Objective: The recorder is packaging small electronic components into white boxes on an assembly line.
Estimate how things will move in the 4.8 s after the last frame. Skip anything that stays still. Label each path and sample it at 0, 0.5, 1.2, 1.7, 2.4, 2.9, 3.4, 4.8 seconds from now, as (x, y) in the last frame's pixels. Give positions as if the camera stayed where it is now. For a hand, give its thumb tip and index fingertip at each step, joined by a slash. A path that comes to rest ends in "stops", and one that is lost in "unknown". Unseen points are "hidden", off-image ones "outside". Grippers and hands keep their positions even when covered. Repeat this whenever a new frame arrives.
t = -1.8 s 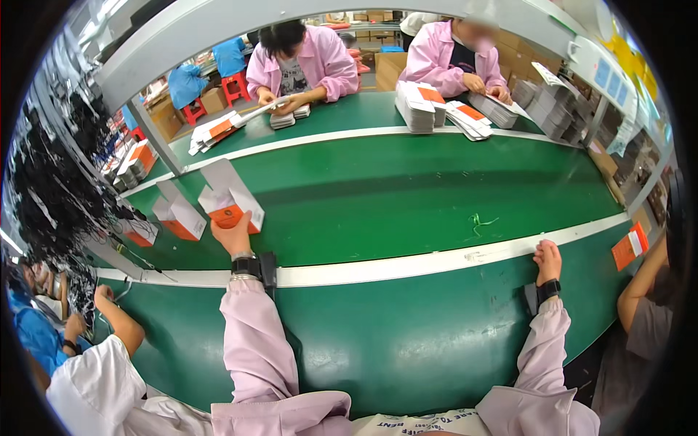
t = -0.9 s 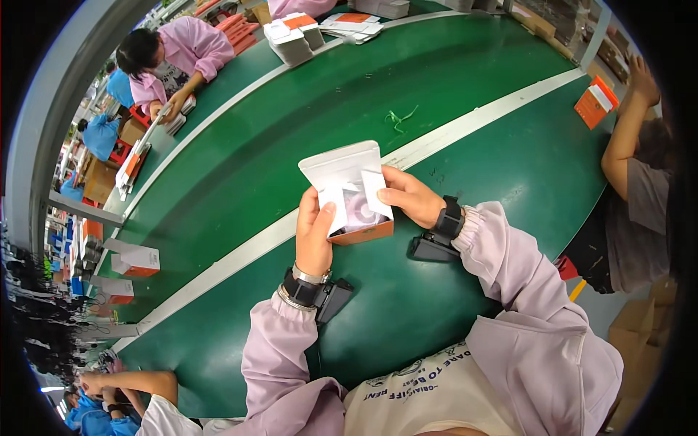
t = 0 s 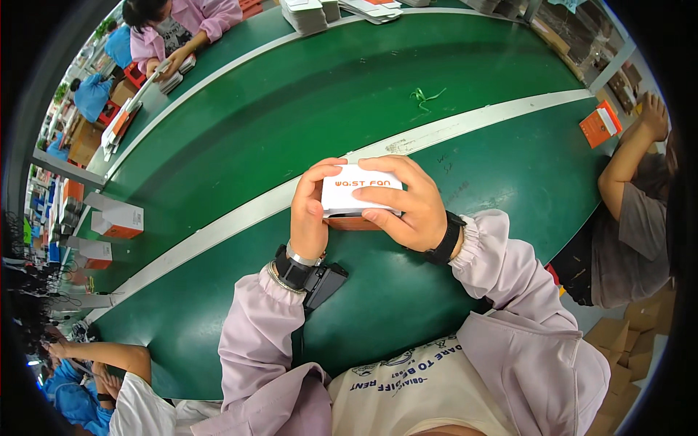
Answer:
white and orange cardboard box: (361, 196) (363, 191) (509, 117) (608, 136) stops
white and orange cardboard box: (118, 219) (118, 219) (126, 214) (135, 212) (341, 197) (344, 208) (342, 211) (525, 112)
left hand: (311, 202)/(337, 171) (343, 190)/(340, 166) (143, 214)/(130, 239) (151, 207)/(129, 225) (303, 194)/(303, 175) (315, 198)/(319, 178) (293, 210)/(323, 184) (157, 233)/(161, 223)
right hand: (371, 215)/(364, 195) (378, 222)/(370, 209) (515, 118)/(520, 115) (454, 134)/(455, 136) (387, 178)/(381, 155) (369, 212)/(352, 186) (364, 223)/(355, 194) (525, 112)/(537, 108)

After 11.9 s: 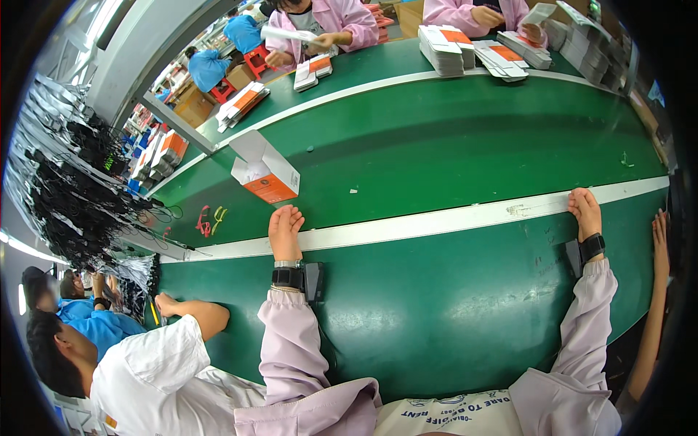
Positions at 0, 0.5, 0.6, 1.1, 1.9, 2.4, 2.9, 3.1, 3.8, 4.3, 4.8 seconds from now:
white and orange cardboard box: (267, 174) (267, 174) (267, 174) (267, 174) (287, 168) (414, 209) (479, 235) (483, 241) (482, 244) (499, 221) (608, 193)

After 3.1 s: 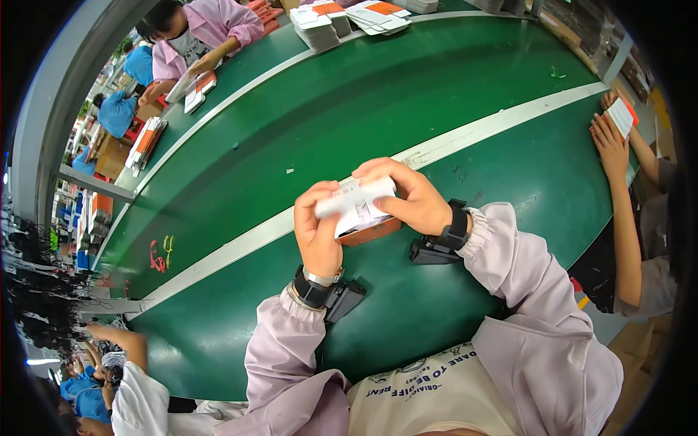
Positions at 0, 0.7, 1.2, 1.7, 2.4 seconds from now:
white and orange cardboard box: (361, 210) (358, 214) (380, 183) (522, 113) (524, 113)
left hand: (333, 207)/(329, 190) (318, 218)/(337, 199) (290, 195)/(297, 188) (203, 226)/(209, 221) (206, 224)/(213, 219)
right hand: (376, 208)/(365, 182) (373, 231)/(359, 215) (395, 197)/(395, 186) (531, 106)/(539, 101) (469, 120)/(463, 120)

